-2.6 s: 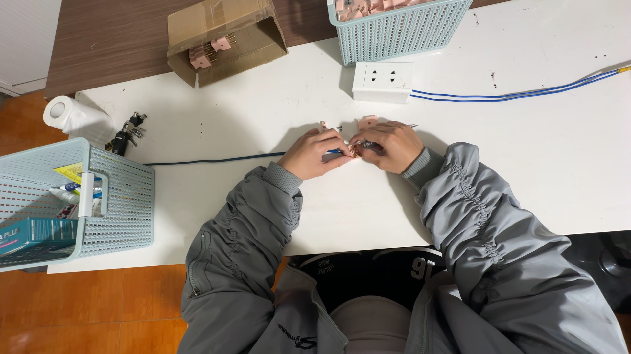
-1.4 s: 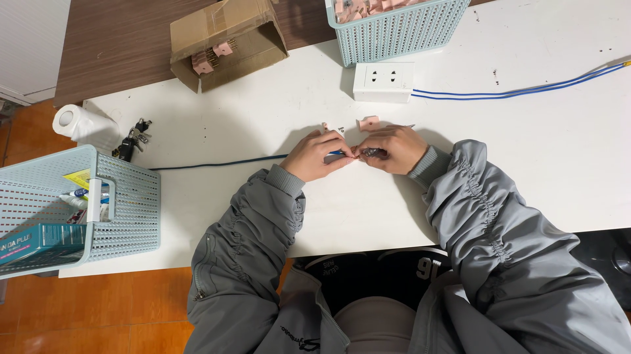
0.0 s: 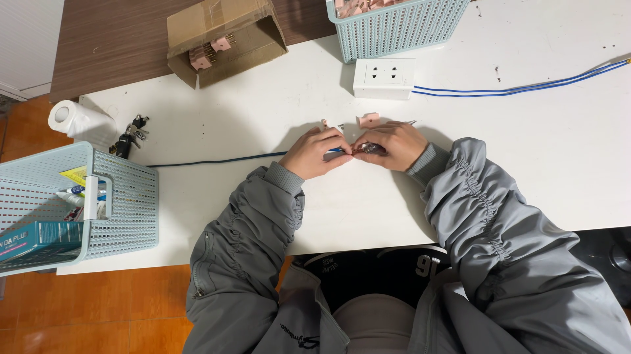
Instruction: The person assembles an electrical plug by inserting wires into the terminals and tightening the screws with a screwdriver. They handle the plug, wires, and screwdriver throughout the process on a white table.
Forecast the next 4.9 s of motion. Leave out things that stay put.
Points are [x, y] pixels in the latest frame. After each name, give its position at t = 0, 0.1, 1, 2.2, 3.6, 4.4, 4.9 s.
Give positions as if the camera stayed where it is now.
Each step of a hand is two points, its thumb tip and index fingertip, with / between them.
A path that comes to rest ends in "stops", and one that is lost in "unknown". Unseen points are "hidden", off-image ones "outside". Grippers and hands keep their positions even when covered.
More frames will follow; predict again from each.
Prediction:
clear-handled screwdriver: [375, 148] [375, 147] [373, 149] [374, 147] [379, 141] [391, 105] [387, 109]
small pink plug clamp: [323, 122] [323, 122] [323, 122] [323, 122] hidden [359, 142] [359, 143]
left hand: [349, 157]/[347, 153] [349, 158]/[347, 153] [350, 158]/[349, 154] [350, 157]/[348, 154] [328, 141]/[336, 130] [360, 151]/[356, 137] [361, 152]/[357, 142]
right hand: [358, 155]/[360, 147] [359, 154]/[362, 146] [359, 154]/[361, 148] [359, 153]/[362, 146] [361, 155]/[366, 139] [378, 112]/[379, 87] [377, 113]/[381, 88]

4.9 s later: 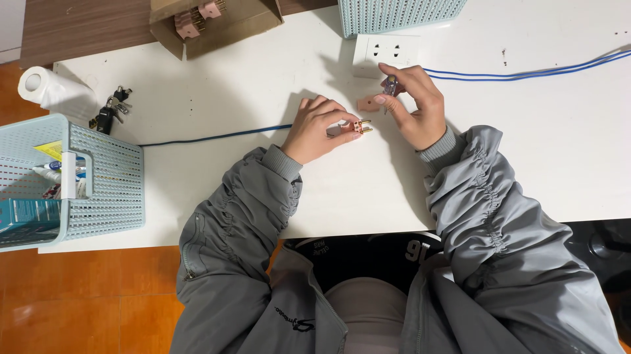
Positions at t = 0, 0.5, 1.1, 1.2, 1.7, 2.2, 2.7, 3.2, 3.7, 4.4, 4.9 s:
clear-handled screwdriver: [389, 89] [381, 96] [372, 105] [373, 103] [371, 106] [373, 104] [370, 107] [362, 110] [361, 115] [360, 114] [366, 114]
right hand: [378, 94]/[384, 66] [380, 98]/[382, 66] [367, 110]/[368, 84] [368, 110]/[370, 83] [365, 112]/[370, 87] [368, 108]/[376, 87] [374, 106]/[375, 72] [364, 113]/[361, 84] [356, 118]/[352, 97] stops

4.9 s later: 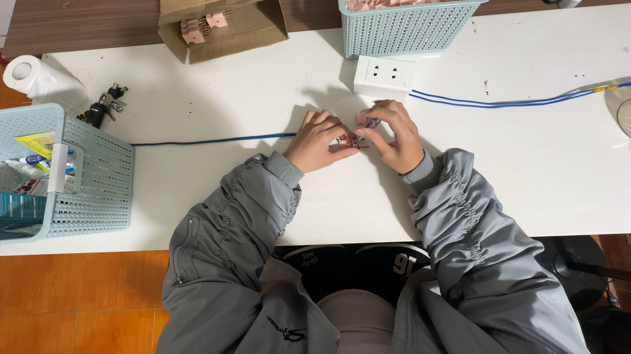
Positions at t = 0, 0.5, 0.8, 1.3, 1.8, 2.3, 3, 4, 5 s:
clear-handled screwdriver: [370, 126] [366, 127] [368, 127] [391, 108] [381, 128] [376, 134] [374, 134] [365, 122] [366, 124]
pink two-pin plug: [350, 142] [352, 143] [352, 143] [351, 144] [351, 144] [350, 145] [351, 139] [321, 92] [339, 109]
pink plug cover: [364, 117] [364, 117] [364, 117] [364, 117] [356, 133] [352, 142] [351, 138] [321, 93] [339, 109]
left hand: [355, 151]/[348, 140] [355, 152]/[348, 140] [355, 152]/[348, 140] [347, 136]/[345, 126] [338, 126]/[339, 124] [338, 128]/[335, 126] [352, 136]/[351, 125] [318, 102]/[319, 88] [336, 112]/[345, 106]
right hand: [362, 128]/[363, 110] [368, 128]/[363, 109] [365, 129]/[362, 110] [383, 108]/[381, 90] [355, 143]/[361, 125] [353, 153]/[358, 135] [349, 147]/[355, 131] [339, 124]/[341, 114] [343, 113]/[342, 111]

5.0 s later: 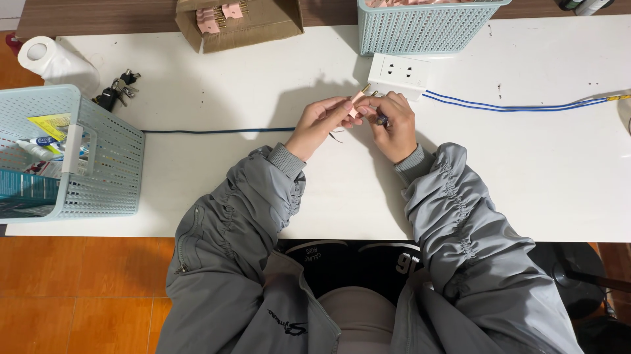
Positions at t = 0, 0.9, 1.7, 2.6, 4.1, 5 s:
clear-handled screwdriver: [383, 120] [414, 99] [383, 103] [381, 103] [379, 104] [382, 111]
pink two-pin plug: [356, 103] [344, 84] [341, 84] [350, 90] stops
pink plug cover: [356, 103] [345, 84] [342, 83] [352, 91] stops
left hand: [353, 107]/[361, 101] [335, 92]/[343, 82] [333, 90]/[339, 80] [351, 107]/[343, 95] [351, 108]/[343, 98] [347, 105]/[340, 97]
right hand: [359, 108]/[359, 106] [407, 93]/[401, 82] [381, 108]/[384, 98] [381, 106]/[385, 103] [378, 108]/[381, 105] [374, 115]/[380, 110]

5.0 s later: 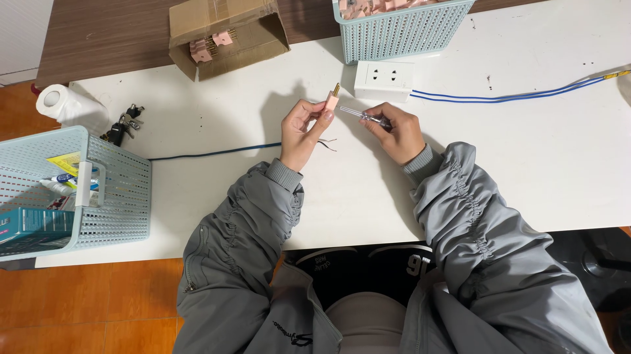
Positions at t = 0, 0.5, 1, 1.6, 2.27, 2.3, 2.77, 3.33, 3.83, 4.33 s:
clear-handled screwdriver: [367, 117] [361, 130] [364, 119] [359, 115] [341, 109] stops
pink two-pin plug: [332, 101] [329, 105] [330, 99] [323, 97] [308, 110] [307, 109] [252, 64] [231, 46] hidden hidden
pink plug cover: [333, 102] [330, 106] [331, 100] [324, 98] [308, 110] [307, 109] [252, 64] [231, 46] hidden hidden
left hand: [333, 114]/[326, 108] [327, 114]/[322, 111] [328, 113]/[323, 107] [321, 108]/[316, 100] [305, 120]/[302, 109] [302, 118]/[300, 109] [248, 107]/[253, 103] [240, 102]/[244, 93] [246, 105]/[247, 102] [313, 149]/[305, 144]
right hand: [363, 121]/[368, 116] [358, 129]/[357, 135] [356, 126]/[362, 116] [358, 121]/[362, 114] [310, 115]/[311, 93] [304, 113]/[305, 94] [254, 68]/[249, 57] [231, 45]/[237, 44] [251, 66]/[246, 54] [399, 23]/[401, 14]

